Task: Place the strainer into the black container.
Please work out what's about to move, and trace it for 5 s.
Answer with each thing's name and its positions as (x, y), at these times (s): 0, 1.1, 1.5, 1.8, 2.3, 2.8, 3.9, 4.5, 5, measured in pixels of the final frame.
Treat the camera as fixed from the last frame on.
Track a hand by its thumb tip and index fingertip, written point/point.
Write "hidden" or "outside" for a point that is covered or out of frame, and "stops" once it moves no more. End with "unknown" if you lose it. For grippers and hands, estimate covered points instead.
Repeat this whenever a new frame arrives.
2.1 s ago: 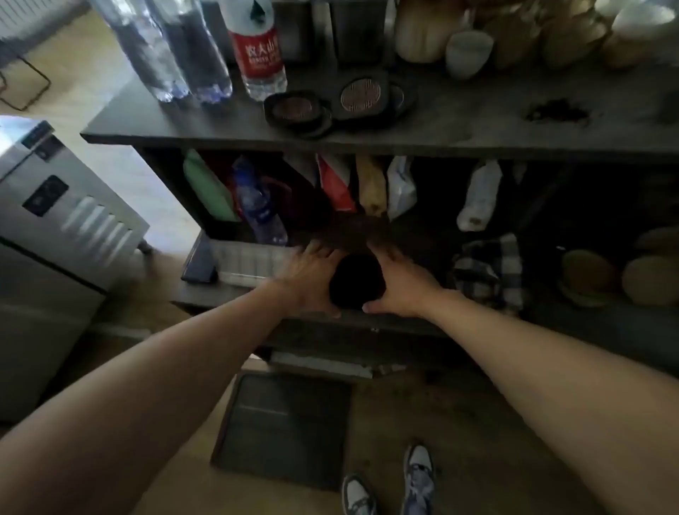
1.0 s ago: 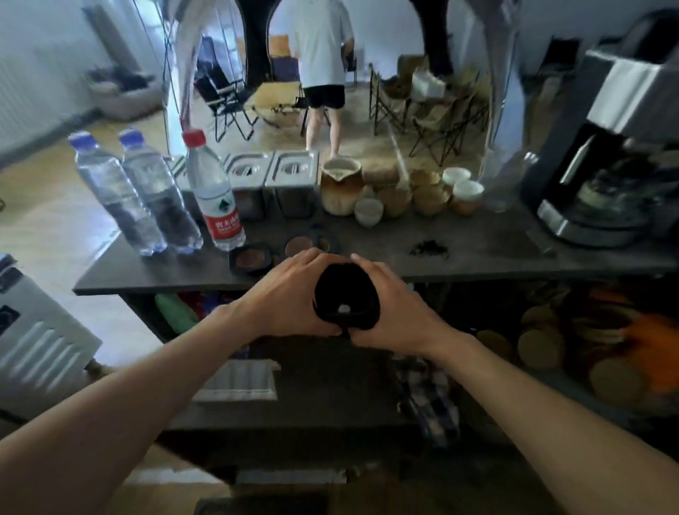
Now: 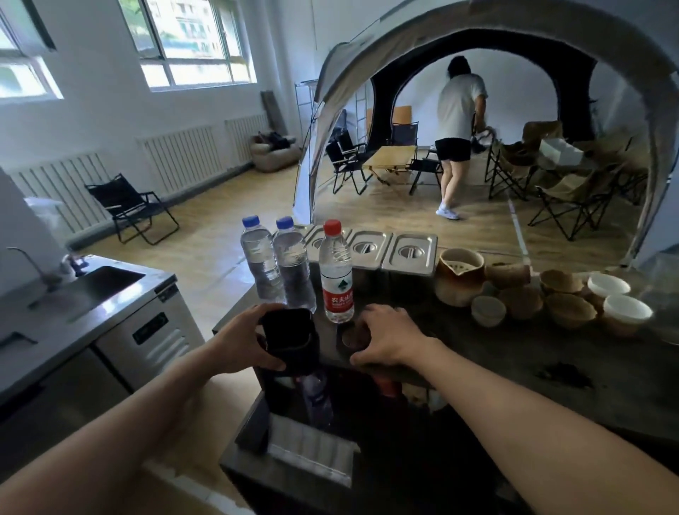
black square container: (290, 340) (312, 326) (302, 325) stops
black strainer with round mesh: hidden (359, 300) (311, 294) (308, 307) (312, 319) (314, 329) hidden hidden hidden
black strainer with round mesh: (355, 337) (355, 337) (355, 337) (355, 337) (355, 337) (362, 341) (366, 288) (308, 303) (312, 318)
left hand: (281, 370)/(283, 309) (314, 327)/(302, 294) (299, 289)/(299, 294) (296, 302)/(287, 310) (298, 321)/(279, 320) (291, 309)/(285, 316) (326, 312)/(327, 319) (297, 300)/(291, 305) (296, 320)/(282, 318)
right hand: (349, 359)/(359, 325) (353, 318)/(364, 293) (322, 295)/(334, 287) (322, 308)/(331, 301) (327, 322)/(342, 309) (353, 329)/(367, 314) (379, 288)/(384, 277) (323, 303)/(334, 297) (329, 321)/(340, 318)

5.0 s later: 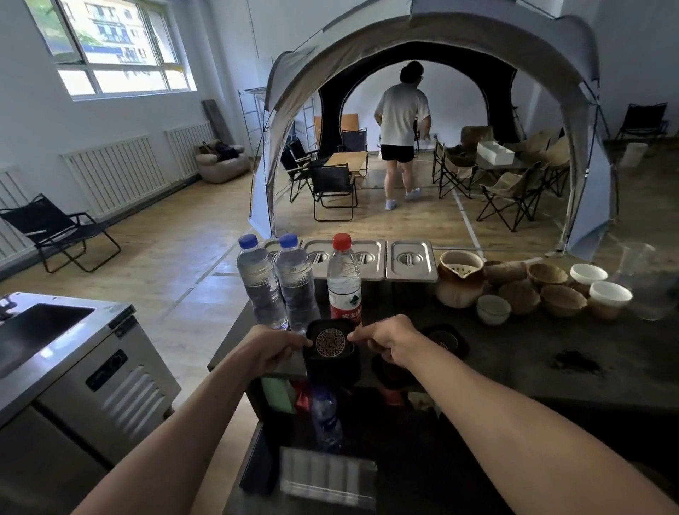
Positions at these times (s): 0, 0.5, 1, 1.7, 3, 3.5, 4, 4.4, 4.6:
black strainer with round mesh: (392, 368) (392, 368) (397, 359) (369, 317) (329, 353) (329, 353) hidden hidden hidden
black strainer with round mesh: hidden hidden hidden (413, 353) (413, 353) (416, 356) (400, 323) (322, 332) (329, 342)
left hand: (312, 346)/(297, 346) (302, 351)/(293, 352) (391, 385)/(400, 399) (358, 330)/(360, 335) (317, 308)/(309, 320) (415, 341)/(399, 339) (384, 319)/(378, 325) (302, 334)/(283, 335) (310, 342)/(291, 345)
right hand: (348, 343)/(360, 338) (368, 341)/(378, 336) (405, 352)/(417, 339) (389, 311)/(393, 309) (392, 317)/(407, 321) (429, 356)/(440, 359) (417, 322)/(420, 327) (341, 332)/(349, 332) (347, 341)/(358, 338)

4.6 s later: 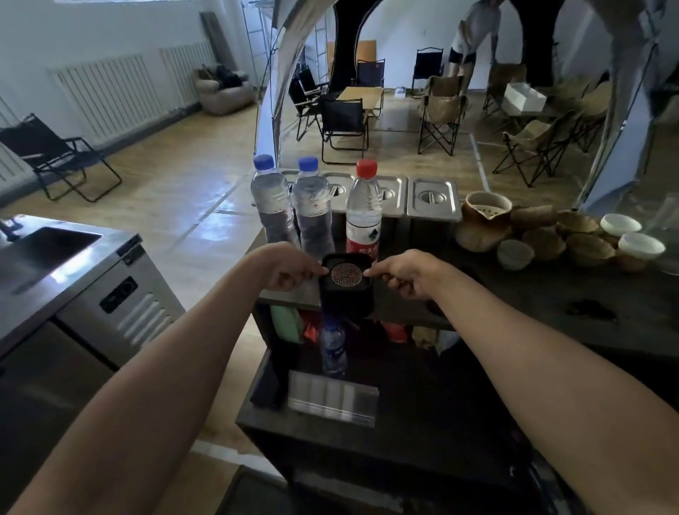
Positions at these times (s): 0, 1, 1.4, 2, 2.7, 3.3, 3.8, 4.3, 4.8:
black strainer with round mesh: hidden (452, 295) (450, 281) (346, 268) (348, 281) (348, 281) (348, 281) hidden hidden
black strainer with round mesh: hidden hidden hidden hidden hidden (457, 284) (376, 248) (346, 274) (347, 280)
left hand: (325, 274)/(307, 275) (431, 284)/(426, 284) (430, 276)/(424, 279) (328, 264)/(309, 266) (347, 243)/(333, 249) (445, 284)/(443, 283) (359, 243)/(351, 248) (330, 274)/(310, 272) (338, 277)/(329, 276)
right hand: (364, 275)/(377, 273) (474, 290)/(486, 295) (469, 282)/(476, 286) (367, 269)/(376, 269) (401, 264)/(414, 271) (472, 282)/(494, 286) (401, 252)/(411, 258) (364, 276)/(374, 276) (363, 274)/(373, 288)

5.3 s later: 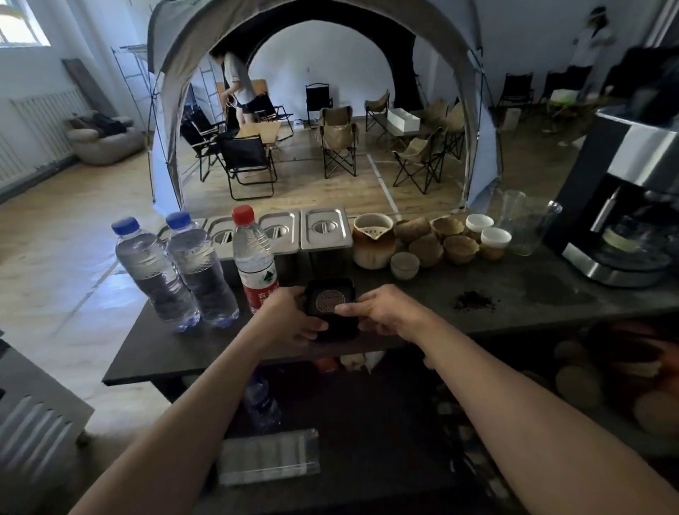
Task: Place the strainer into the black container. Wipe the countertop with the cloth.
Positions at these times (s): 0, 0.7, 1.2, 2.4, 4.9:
checkered cloth: (448, 419) (448, 419) (466, 414) (562, 363) (637, 288)
left hand: (325, 331)/(320, 300) (327, 323)/(301, 284) (386, 384)/(379, 379) (540, 383)/(527, 350) (570, 390)/(531, 352)
right hand: (334, 309)/(344, 314) (354, 286)/(362, 295) (461, 447)/(477, 418) (527, 387)/(521, 357) (589, 272)/(579, 254)

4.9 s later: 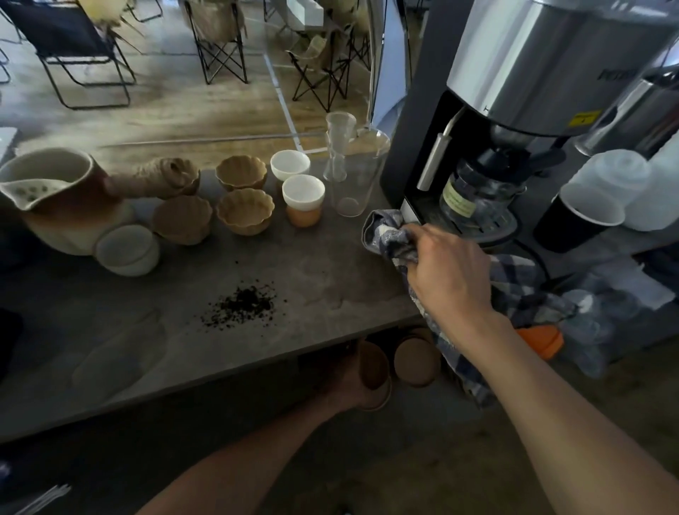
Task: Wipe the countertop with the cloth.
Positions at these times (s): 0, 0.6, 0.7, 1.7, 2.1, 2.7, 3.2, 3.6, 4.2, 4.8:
checkered cloth: (451, 292) (413, 298) (411, 297) (397, 306) (408, 296) (401, 320) (376, 332) (350, 340) (372, 336) (322, 351)
small brown bowl: (370, 366) (339, 372) (337, 369) (330, 379) (353, 368) (365, 379) hidden hidden hidden hidden
left hand: (391, 387)/(363, 335) (360, 405)/(342, 352) (356, 404)/(336, 355) (354, 415)/(333, 356) (364, 398)/(352, 354) (387, 382)/(368, 336) (380, 375)/(403, 355) (355, 384)/(346, 360) (286, 375)/(293, 380) (250, 407)/(233, 389)
right hand: (413, 249)/(405, 220) (372, 245)/(355, 222) (373, 249)/(357, 230) (364, 275)/(326, 253) (380, 254)/(354, 231) (364, 289)/(333, 269) (346, 270)/(331, 257) (343, 266)/(347, 267) (418, 206)/(456, 203) (349, 246)/(340, 218)

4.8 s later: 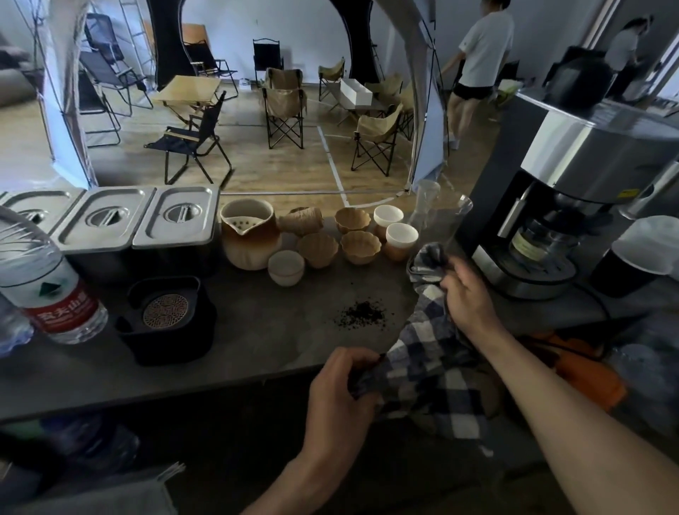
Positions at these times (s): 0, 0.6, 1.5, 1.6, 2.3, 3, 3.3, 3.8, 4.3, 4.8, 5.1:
checkered cloth: (430, 350) (384, 352) (320, 362) (319, 362) (304, 367) (272, 399) (270, 411) (267, 465) (334, 380) (474, 290) (462, 281)
left hand: (380, 384)/(382, 361) (314, 376)/(319, 351) (247, 375)/(230, 380) (251, 377)/(230, 385) (249, 379)/(267, 372) (247, 386)/(268, 358) (209, 365)/(263, 352) (256, 405)/(287, 397) (294, 341)/(338, 327) (454, 295)/(461, 261) (461, 286)/(464, 259)
right hand: (442, 276)/(434, 255) (394, 279)/(381, 262) (336, 295)/(319, 282) (333, 296)/(315, 282) (306, 301)/(282, 294) (279, 347)/(252, 355) (277, 365)/(247, 366) (264, 405)/(240, 401) (374, 329)/(350, 321) (476, 279)/(485, 241) (452, 264)/(453, 269)

